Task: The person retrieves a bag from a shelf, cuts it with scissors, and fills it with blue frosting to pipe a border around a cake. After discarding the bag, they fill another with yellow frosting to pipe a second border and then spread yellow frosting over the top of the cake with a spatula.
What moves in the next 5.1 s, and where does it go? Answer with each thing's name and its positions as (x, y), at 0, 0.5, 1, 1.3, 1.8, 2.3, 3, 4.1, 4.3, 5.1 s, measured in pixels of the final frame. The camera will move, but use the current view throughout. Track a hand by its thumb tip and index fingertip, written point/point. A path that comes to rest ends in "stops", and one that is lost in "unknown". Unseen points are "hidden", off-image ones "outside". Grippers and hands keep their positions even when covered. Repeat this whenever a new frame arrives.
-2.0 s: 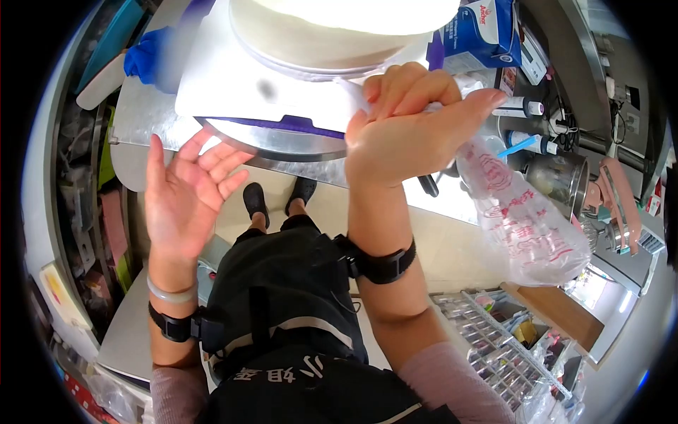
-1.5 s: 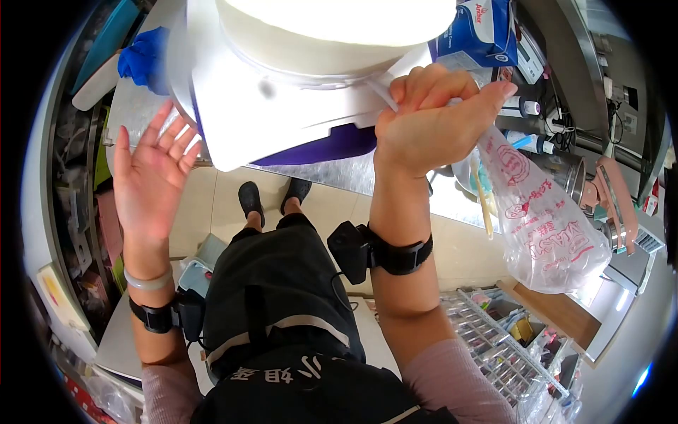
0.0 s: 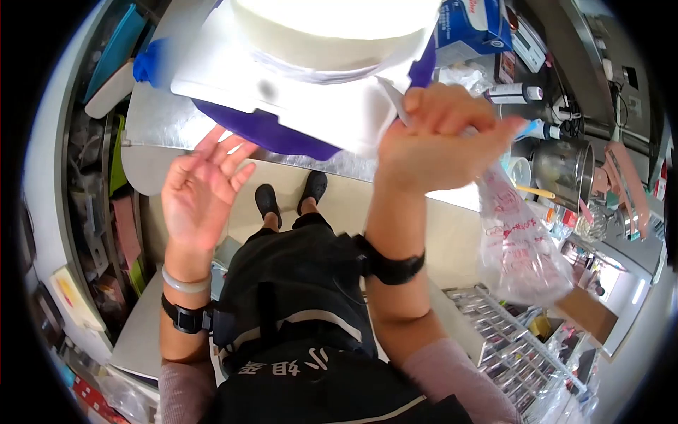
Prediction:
clear piping bag with red print: (500, 196) (395, 329) (570, 301) (566, 227) (558, 211) (559, 200) (550, 186) (551, 222) (553, 262) (529, 379)
white frosted cake on a square board: (331, 30) (336, 3) stops
cake turntable with purple mat: (281, 132) (384, 110) stops
left hand: (192, 150)/(230, 118) (393, 323)/(438, 274) (566, 279)/(570, 269) (577, 240)/(580, 234) (568, 230)/(571, 224) (561, 216)/(565, 207) (556, 204)/(559, 196) (553, 235)/(544, 232) (568, 262)/(571, 260) (548, 367)/(520, 358)
right hand: (531, 137)/(450, 128) (386, 243)/(385, 244) (571, 242)/(544, 234) (552, 162)/(524, 153) (512, 139)/(494, 135) (499, 161)/(504, 145) (496, 151)/(497, 136) (488, 144)/(488, 139) (490, 141)/(489, 139) (472, 81)/(473, 70)

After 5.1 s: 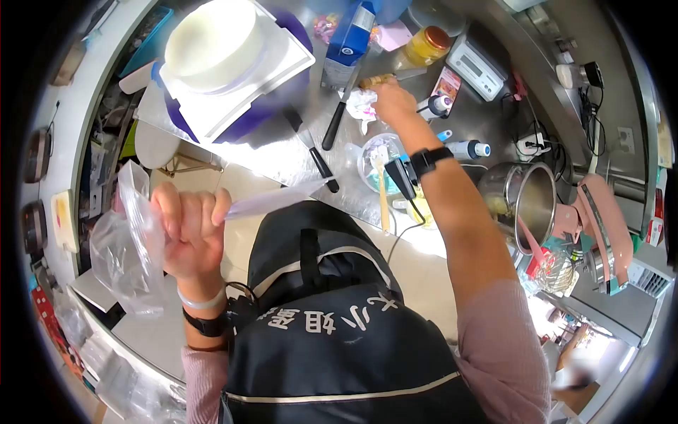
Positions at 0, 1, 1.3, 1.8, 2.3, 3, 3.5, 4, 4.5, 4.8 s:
clear piping bag with red print: (150, 225) (129, 182) (134, 187) (277, 142) (344, 121) (341, 130) (340, 128) (347, 131) stops
blue silicone spatula: (442, 137) (442, 137) (442, 137) (442, 137) (442, 137) (442, 137) (393, 164) (395, 173) (393, 173) (402, 185)
wooden-handled spatula with lilac frosting: (382, 191) (382, 191) (382, 191) (382, 191) (382, 191) (398, 135) (395, 128) stops
left hand: (147, 203)/(172, 228) (115, 190)/(144, 150) (131, 199)/(152, 180) (287, 182)/(301, 150) (352, 135)/(352, 137) (354, 149)/(360, 145) (350, 146)/(356, 141) (347, 148)/(352, 140) stops
right hand: (372, 97)/(377, 88) (156, 233)/(166, 218) (151, 224)/(156, 213) (301, 197)/(329, 158) (430, 149)/(430, 142) (397, 133)/(398, 124) (412, 144)/(415, 133) (429, 177)/(418, 162) (429, 174)/(417, 161) (431, 182)/(418, 176)

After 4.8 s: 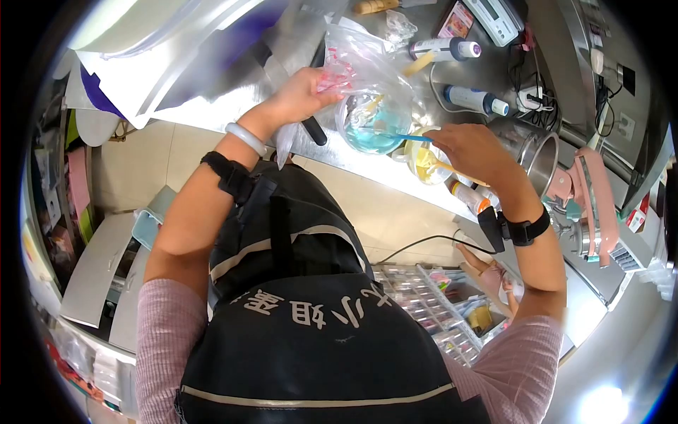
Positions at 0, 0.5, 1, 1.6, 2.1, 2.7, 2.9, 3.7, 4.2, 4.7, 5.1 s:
clear piping bag with red print: (344, 72) (343, 73) (337, 64) (365, 239) (485, 241) (334, 140) (306, 142) (328, 135) (342, 135) (320, 156) (339, 164)
blue silicone spatula: (405, 137) (405, 146) (411, 126) (448, 110) (448, 110) (448, 110) (419, 126) (437, 150) (393, 180) (426, 134) (403, 133)
clear measuring cup of blue frosting: (375, 121) (375, 121) (375, 121) (375, 121) (375, 121) (375, 121) (375, 121) (375, 121) (375, 121) (375, 121) (388, 115)
left hand: (340, 96)/(343, 84) (339, 95)/(345, 82) (334, 88)/(341, 67) (339, 388)/(346, 205) (238, 212)/(459, 116) (414, 162)/(398, 66) (325, 96)/(341, 57) (363, 161)/(358, 92) (382, 160)/(357, 94) (347, 186)/(345, 130) (364, 192)/(361, 141)
right hand: (448, 144)/(432, 134) (435, 146)/(432, 147) (441, 127)/(449, 130) (439, 230)/(410, 188) (563, 191)/(567, 174) (348, 110)/(341, 102) (433, 106)/(445, 98) (487, 168)/(480, 167) (428, 217)/(441, 202) (465, 156)/(469, 146) (443, 146)/(445, 137)

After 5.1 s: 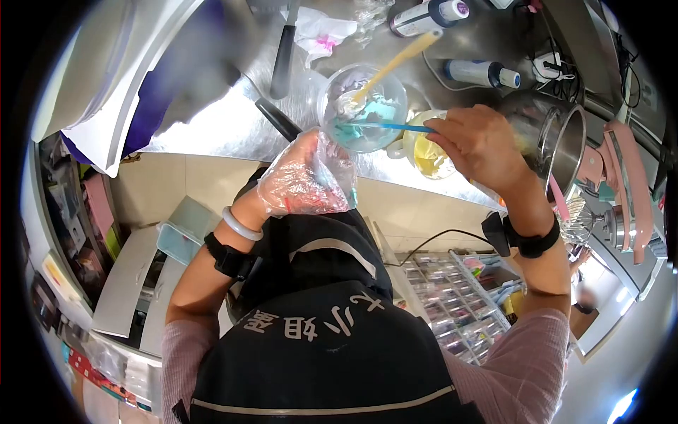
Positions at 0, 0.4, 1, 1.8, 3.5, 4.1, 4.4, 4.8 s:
clear piping bag with red print: (312, 175) (313, 169) (318, 176) (280, 144) (513, 264) (439, 225) (400, 205) (188, 130)
cake turntable with purple mat: (148, 106) (148, 106) (148, 106) (148, 106) (148, 106) (148, 106) (148, 106) (130, 129)
blue silicone spatula: (388, 126) (395, 138) (399, 137) (409, 212) hidden hidden hidden hidden
clear measuring cup of blue frosting: (362, 108) (372, 117) (369, 122) stops
left hand: (342, 205)/(339, 143) (345, 197)/(337, 139) (350, 206)/(341, 146) (336, 156)/(289, 92) (484, 209)/(473, 195) (411, 295)/(427, 281) (152, 158)/(161, 146) (106, 176)/(112, 158)
right hand: (436, 136)/(438, 125) (443, 143)/(436, 144) (439, 138)/(440, 138) (458, 254)/(463, 241) (500, 231)/(485, 205) (472, 152)/(435, 168) (437, 96)/(345, 140) (185, 29)/(140, 106)

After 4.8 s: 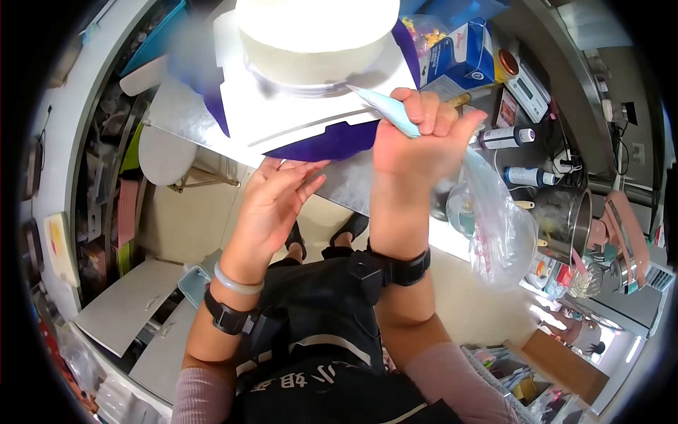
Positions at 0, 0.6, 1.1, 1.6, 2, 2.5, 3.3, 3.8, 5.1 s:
clear piping bag with red print: (477, 170) (458, 157) (462, 154) (464, 153) (468, 151) (476, 150) (484, 150) (487, 151) (487, 145)
cake turntable with purple mat: (323, 140) (313, 143) (304, 144) (276, 142) (308, 145) (297, 140) (304, 138) (322, 148) (272, 148)
left hand: (299, 163)/(300, 152) (280, 159)/(284, 147) (254, 154)/(264, 138) (204, 135)/(220, 118) (206, 130)/(244, 125) (199, 127)/(238, 125) (192, 126)/(227, 123) (193, 122)/(231, 114) (188, 127)/(226, 117)
right hand: (487, 116)/(442, 134) (459, 98)/(418, 122) (463, 98)/(422, 122) (468, 97)/(427, 121) (475, 98)/(432, 119) (481, 98)/(438, 118) (487, 94)/(443, 116) (492, 98)/(446, 120) (486, 87)/(439, 110)

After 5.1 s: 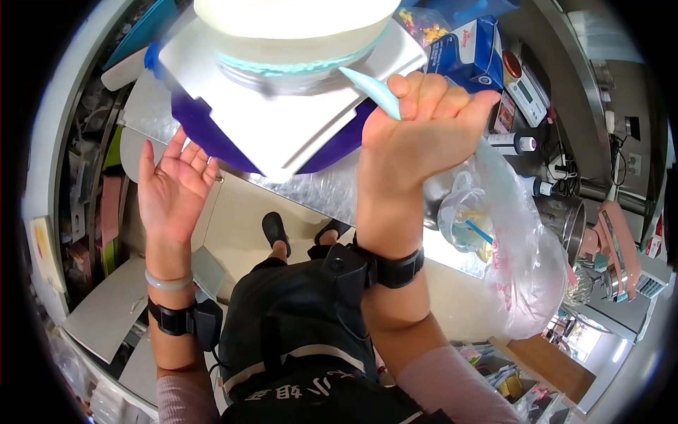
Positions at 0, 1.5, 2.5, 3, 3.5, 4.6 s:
clear piping bag with red print: (498, 170) (493, 159) (504, 167) (489, 166) (484, 169) (479, 173)
cake turntable with purple mat: (249, 154) (294, 141) (258, 154) (313, 161) (251, 152) (272, 145)
left hand: (155, 136)/(195, 124) (177, 133)/(221, 138) (168, 134)/(219, 131) (149, 136)/(192, 119) (168, 135)/(203, 145) (164, 141)/(205, 140)
right hand: (502, 99)/(446, 125) (506, 99)/(439, 115) (526, 119)/(459, 121) (505, 115)/(426, 119) (511, 122)/(434, 123) (518, 119)/(435, 121)

